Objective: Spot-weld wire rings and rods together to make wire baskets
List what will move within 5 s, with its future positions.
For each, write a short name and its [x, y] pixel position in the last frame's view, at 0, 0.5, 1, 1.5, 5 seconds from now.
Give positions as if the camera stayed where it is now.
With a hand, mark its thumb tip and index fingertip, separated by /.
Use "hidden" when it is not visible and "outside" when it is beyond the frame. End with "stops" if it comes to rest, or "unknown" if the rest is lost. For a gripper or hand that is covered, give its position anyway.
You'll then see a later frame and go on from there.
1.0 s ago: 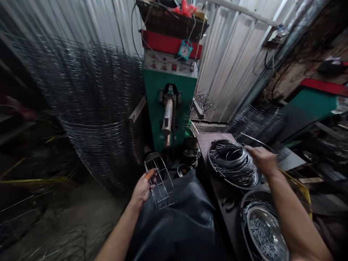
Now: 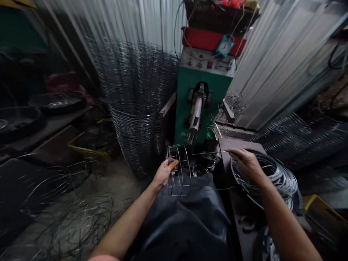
round wire basket frame: [178, 170] [178, 159] [180, 157] stops
U-shaped wire handle: [224, 171] [197, 152] stops
left hand: [180, 161]/[176, 162] [179, 150]/[176, 152] [182, 148]/[178, 149] [183, 145]/[179, 147] [183, 144]/[181, 145]
right hand: [231, 154]/[226, 151] [206, 149]/[204, 149] [206, 148]/[204, 148] [206, 147]/[204, 147] [203, 150]/[202, 150]

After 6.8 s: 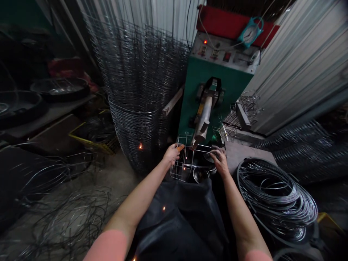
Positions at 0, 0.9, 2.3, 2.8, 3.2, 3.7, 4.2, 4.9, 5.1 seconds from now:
round wire basket frame: [183, 159] [167, 174] [176, 193] [178, 190] [177, 189] [178, 184] [182, 173] [185, 166] [185, 166]
U-shaped wire handle: [204, 154] [199, 175] [197, 172] [198, 172] [197, 173] [199, 173] [199, 163] [200, 155] [200, 155]
left hand: [187, 145]/[182, 146] [165, 168]/[166, 165] unknown
right hand: [211, 152]/[209, 153] [213, 184]/[215, 172] [195, 198]/[190, 194] [208, 173]/[207, 172] [206, 171]/[206, 173] [205, 169]/[206, 168] [209, 154]/[212, 155] [207, 146]/[209, 148] [206, 145]/[209, 147]

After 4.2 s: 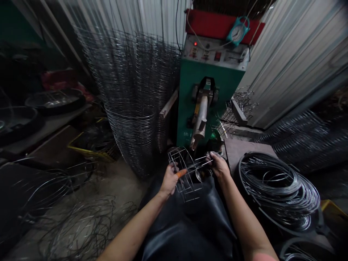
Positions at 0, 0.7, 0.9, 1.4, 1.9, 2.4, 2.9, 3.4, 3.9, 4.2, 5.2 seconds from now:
round wire basket frame: [184, 173] [186, 167] [186, 167] [187, 166] [188, 164] [185, 160] [185, 160] [176, 175] [163, 206] outside [182, 234]
U-shaped wire handle: [200, 162] [201, 154] [200, 154] [202, 152] [203, 150] [200, 147] [199, 146] [201, 167] [213, 189] [193, 192] [189, 164]
left hand: [187, 169]/[177, 163] [188, 158]/[179, 156] [188, 157]/[179, 155] [188, 155]/[180, 154] [189, 156]/[180, 154] [185, 153]/[176, 151] [185, 150]/[176, 149] [171, 173]/[170, 166] [140, 194]/[148, 174] [147, 190]/[145, 162] [181, 157]/[187, 153]
right hand: [208, 152]/[211, 153] [206, 145]/[209, 146] [205, 144]/[208, 146] [206, 143]/[209, 145] [206, 143]/[206, 146] [201, 139]/[203, 143] [200, 138]/[202, 141] [203, 171]/[201, 171] [244, 193]/[245, 188] [209, 187]/[209, 188] [205, 163]/[199, 155]

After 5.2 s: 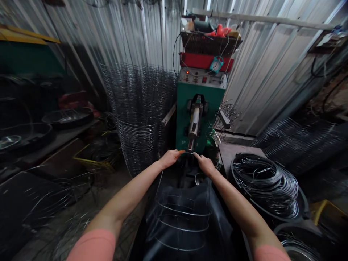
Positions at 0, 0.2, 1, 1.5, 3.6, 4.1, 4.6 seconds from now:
round wire basket frame: [182, 221] [184, 217] [184, 212] [185, 212] [186, 210] [186, 210] [177, 200]
left hand: [180, 155]/[185, 152] [179, 155]/[185, 151] [181, 151]/[184, 150] [182, 151]/[185, 150] [163, 207]/[167, 208] [160, 206]/[164, 207] [167, 196]/[164, 195]
right hand: [199, 160]/[194, 154] [200, 159]/[194, 153] [197, 153]/[192, 151] [196, 153]/[193, 151] unknown

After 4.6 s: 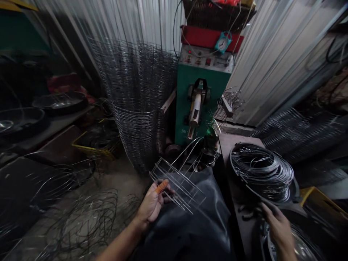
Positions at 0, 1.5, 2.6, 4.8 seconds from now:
round wire basket frame: [177, 186] [173, 166] [174, 158] hidden
U-shaped wire handle: [190, 152] [191, 149] [188, 142] hidden
left hand: [167, 182]/[164, 182] [173, 168]/[167, 167] [174, 155]/[167, 155] unknown
right hand: [260, 205]/[259, 203] [195, 148]/[195, 154] [194, 146]/[192, 148] outside/[290, 250]

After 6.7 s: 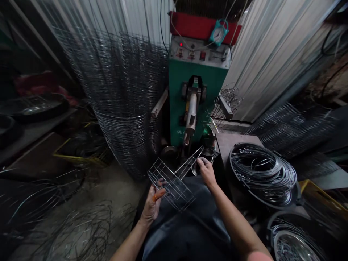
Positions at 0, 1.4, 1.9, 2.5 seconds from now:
round wire basket frame: [171, 185] [176, 188] [174, 176] [167, 173]
U-shaped wire handle: [190, 160] [191, 152] [189, 147] [185, 147]
left hand: [163, 190]/[160, 184] [188, 160]/[184, 157] [187, 152]/[183, 150] [185, 151]/[181, 149]
right hand: [197, 159]/[196, 165] [192, 151]/[192, 157] [190, 144]/[190, 149] [188, 174]/[185, 176]

